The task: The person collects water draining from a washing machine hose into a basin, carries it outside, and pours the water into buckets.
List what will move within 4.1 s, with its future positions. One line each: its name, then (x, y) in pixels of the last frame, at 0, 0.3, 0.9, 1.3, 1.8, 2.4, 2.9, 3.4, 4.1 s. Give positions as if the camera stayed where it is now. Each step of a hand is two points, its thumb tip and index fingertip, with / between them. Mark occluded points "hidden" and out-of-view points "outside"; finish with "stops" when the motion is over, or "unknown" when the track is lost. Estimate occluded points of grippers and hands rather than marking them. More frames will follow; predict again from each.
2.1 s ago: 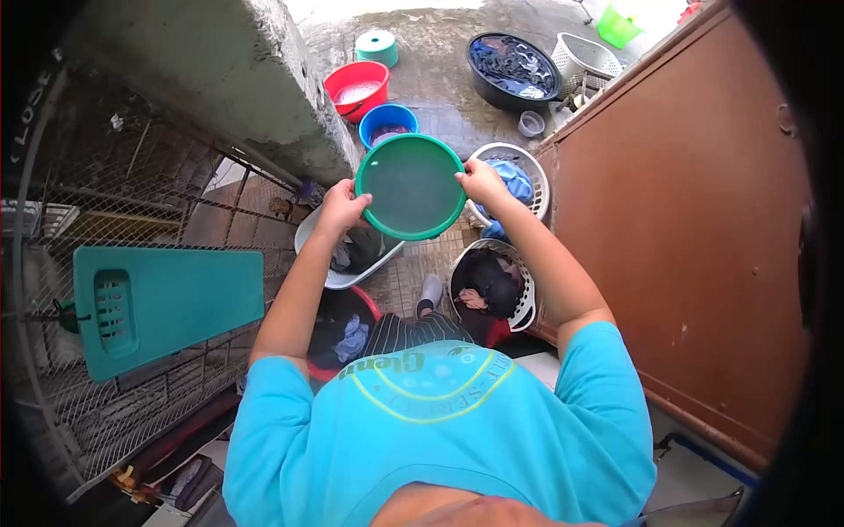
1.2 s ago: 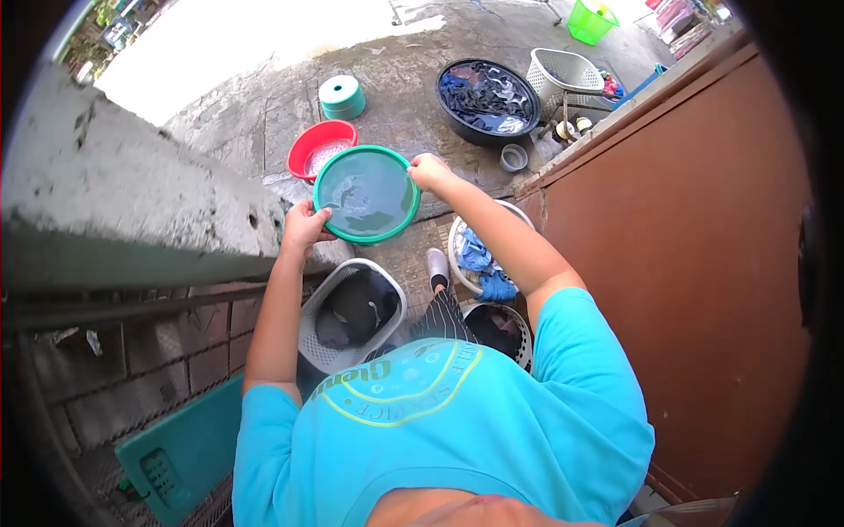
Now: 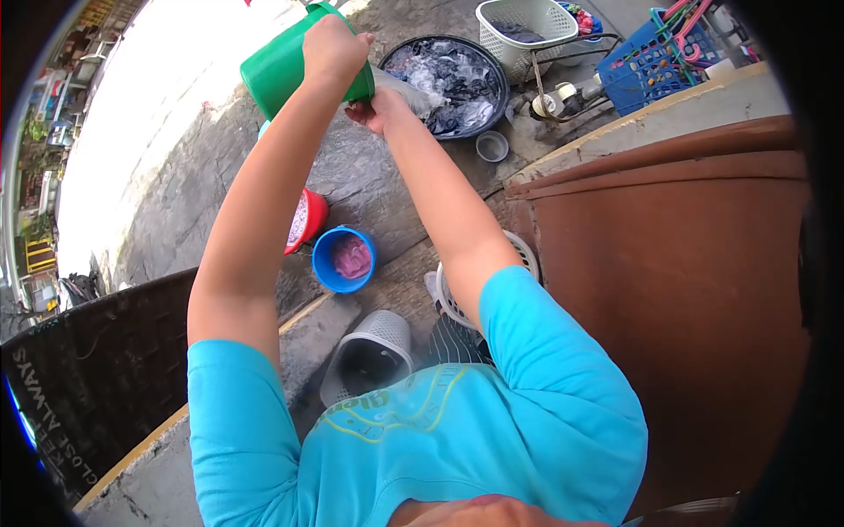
green plastic bucket: (290, 69) (302, 32) (304, 265) (321, 369) (359, 443) (368, 513) outside (413, 524) (406, 508)
left hand: (372, 38)/(345, 48) (395, 31)/(370, 25) (313, 281)/(304, 288) (326, 385)/(317, 388) (354, 458)/(345, 454) (371, 526)/(367, 524) outside outside/(425, 525) (440, 514)/(444, 509)
right hand: (358, 86)/(349, 89) (342, 62)/(336, 66) (377, 226)/(382, 218) (513, 415)/(513, 405) (565, 451)/(572, 445) (563, 472)/(567, 467) (534, 449)/(537, 441) (418, 494)/(419, 488) (396, 509)/(392, 505)

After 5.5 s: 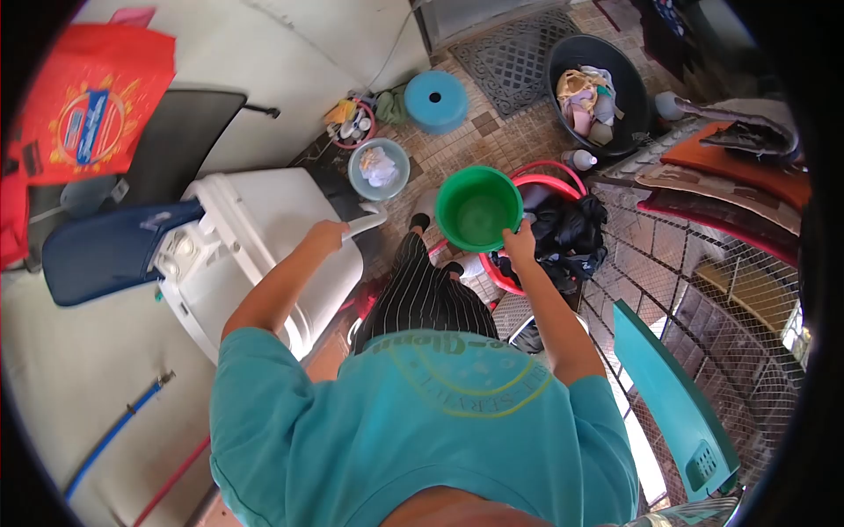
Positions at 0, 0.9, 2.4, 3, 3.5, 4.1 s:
green plastic bucket: (479, 208) (508, 136) (511, 144) stops
white ribbed drain hose: (363, 224) (485, 139) (482, 160) (488, 151) stops
left hand: (335, 242)/(344, 231) (487, 148)/(487, 134) (467, 173)/(471, 159) (471, 166)/(476, 152) stops
right hand: (503, 229)/(514, 219) (515, 155)/(526, 146) (526, 159)/(535, 153) (531, 169)/(539, 163) stops

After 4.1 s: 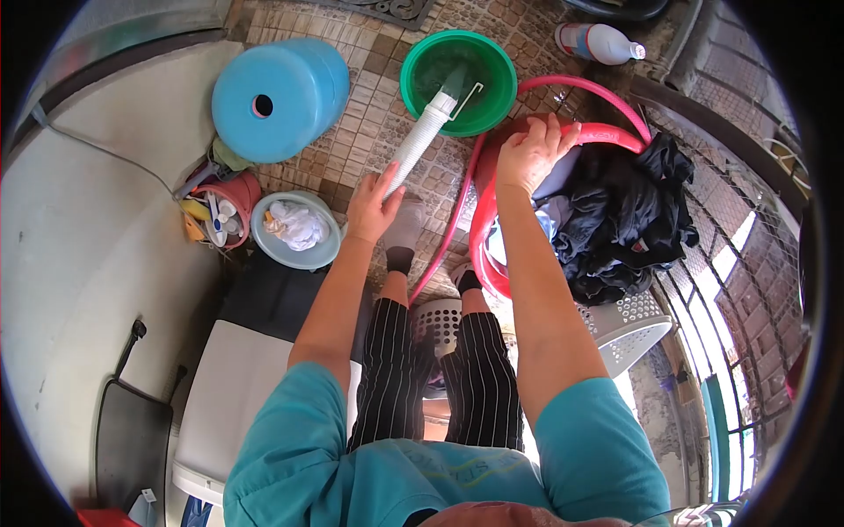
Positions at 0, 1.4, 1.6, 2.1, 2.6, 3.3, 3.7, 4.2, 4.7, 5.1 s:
left hand: (401, 190)/(396, 163) (403, 189)/(397, 161) (404, 189)/(399, 161) (404, 189)/(398, 161) (402, 191)/(396, 163) (401, 195)/(394, 169) (400, 198)/(394, 171) (397, 200)/(390, 173) stops

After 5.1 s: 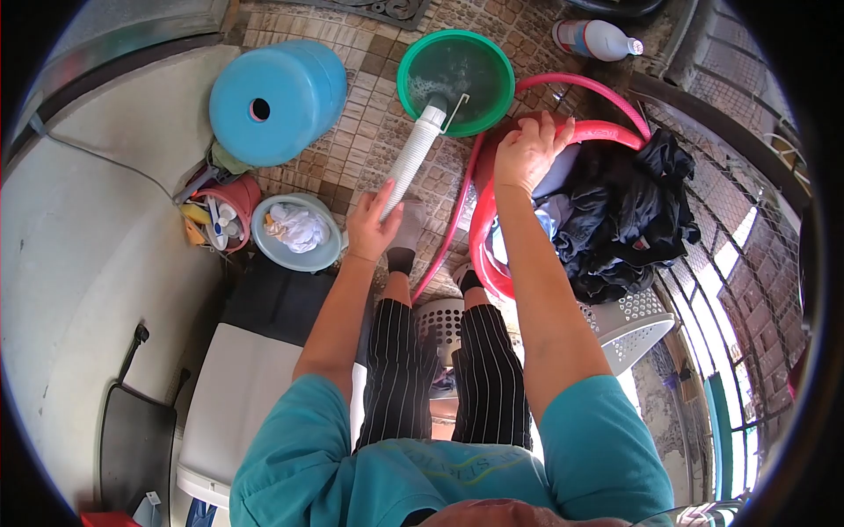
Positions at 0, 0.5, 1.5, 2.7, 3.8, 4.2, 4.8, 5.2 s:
white ribbed drain hose: (411, 155) (414, 158) (417, 159) (401, 208) (317, 401) (304, 476) (325, 504) (329, 495)
left hand: (400, 206)/(392, 180) (402, 208)/(394, 182) (410, 205)/(397, 176) (405, 204)/(388, 183) (317, 417)/(323, 416) (297, 487)/(300, 488) (312, 511)/(310, 505) (312, 504)/(311, 496)
right hand: (522, 132)/(526, 122) (522, 132)/(525, 122) (519, 131)/(524, 120) (459, 212)/(463, 207) (390, 473)/(390, 469) (605, 427)/(612, 419) (639, 423)/(644, 410) (648, 395)/(652, 385)

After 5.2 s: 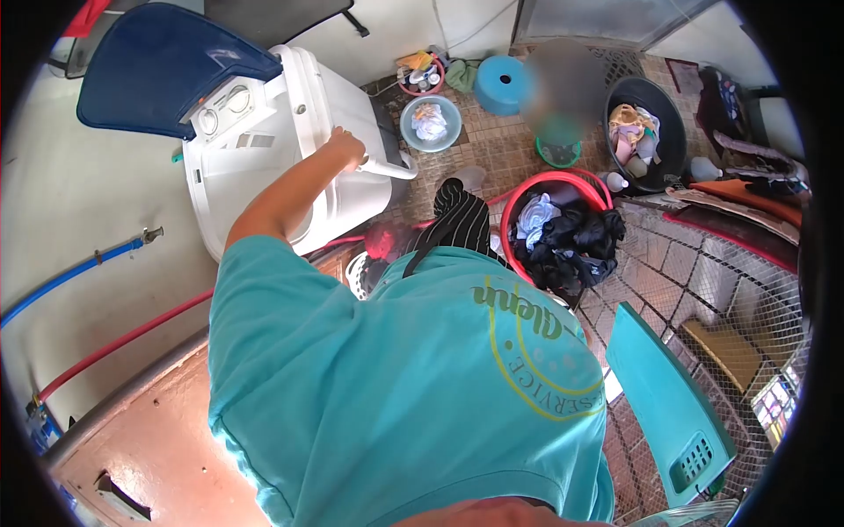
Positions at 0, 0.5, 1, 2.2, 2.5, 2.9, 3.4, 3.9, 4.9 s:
green plastic bucket: (558, 145) (558, 145) (558, 145) (547, 145) (544, 143) (543, 143) (556, 130) (599, 108) (648, 207)
left hand: (344, 168)/(350, 165) (381, 157)/(382, 147) (525, 156)/(517, 161) (530, 145)/(529, 146) (525, 143)/(524, 145) (525, 139)/(525, 136) (534, 122)/(535, 119) (571, 88)/(572, 85) (648, 159)/(651, 156)
right hand: (571, 323)/(572, 324) (564, 334)/(563, 335) (479, 351)/(477, 356) (556, 212)/(558, 209) (558, 155)/(564, 155) (559, 157)/(564, 154) (570, 151)/(576, 151) (615, 141)/(621, 143) (635, 260)/(637, 266)

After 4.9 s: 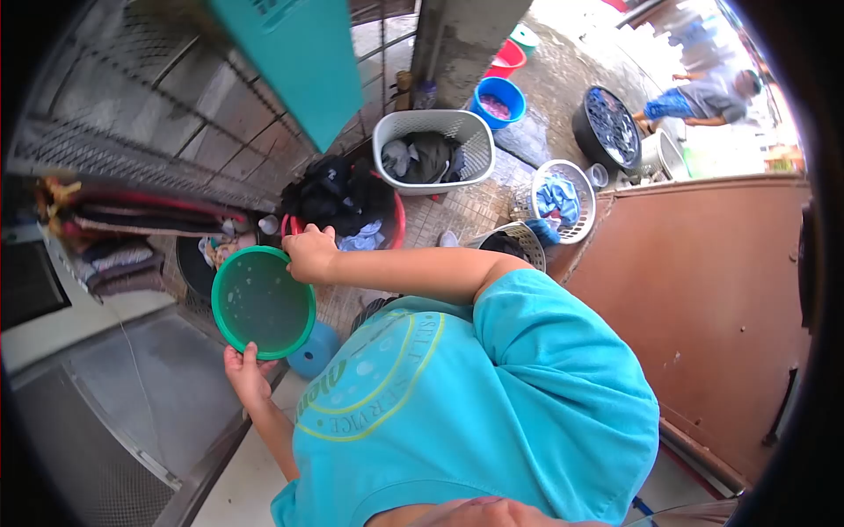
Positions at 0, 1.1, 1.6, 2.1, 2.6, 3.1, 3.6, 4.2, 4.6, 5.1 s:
green plastic bucket: (264, 303) (585, 94) (603, 70) (638, 87) (649, 103) (649, 98) (659, 83) (627, 82) (593, 58) outside
left hand: (251, 343)/(246, 339) (534, 92)/(528, 88) (566, 60)/(561, 57) (612, 77)/(608, 75) (645, 96)/(642, 93) (653, 93)/(649, 92) (654, 80)/(650, 79) (605, 102)/(607, 98) (574, 55)/(571, 57) outside
right hand: (294, 270)/(293, 255) (588, 117)/(590, 117) (605, 95)/(606, 97) (636, 108)/(635, 110) (638, 123)/(638, 124) (639, 120)/(634, 121) (650, 100)/(644, 100) (623, 100)/(624, 105) (605, 78)/(603, 84) (621, 135)/(617, 141)

